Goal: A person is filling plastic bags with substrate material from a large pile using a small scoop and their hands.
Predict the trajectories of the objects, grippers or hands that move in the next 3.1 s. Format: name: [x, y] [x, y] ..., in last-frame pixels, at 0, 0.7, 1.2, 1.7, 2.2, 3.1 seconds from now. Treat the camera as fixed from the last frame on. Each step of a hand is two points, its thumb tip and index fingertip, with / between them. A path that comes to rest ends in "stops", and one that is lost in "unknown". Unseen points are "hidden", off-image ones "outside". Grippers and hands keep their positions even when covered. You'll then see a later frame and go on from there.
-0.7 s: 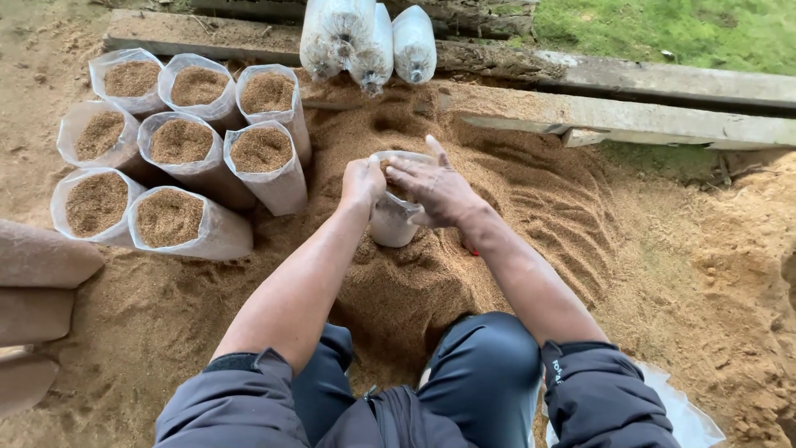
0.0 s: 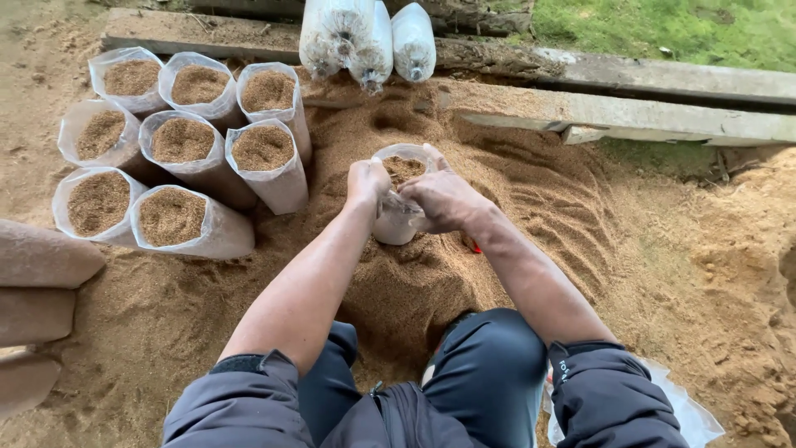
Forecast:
small red scoop: [474, 245] [474, 245] [474, 245] [479, 233] [523, 209] [477, 208]
left hand: [379, 161]/[388, 172] [384, 162]/[395, 172] [387, 162]/[389, 174] [387, 157]/[380, 161] [398, 162]/[377, 146] [387, 156]/[387, 151]
right hand: [418, 213]/[403, 199] [421, 207]/[410, 188] [430, 175]/[437, 167] [480, 233]/[492, 219] [514, 216]/[517, 200] [483, 211]/[485, 204]

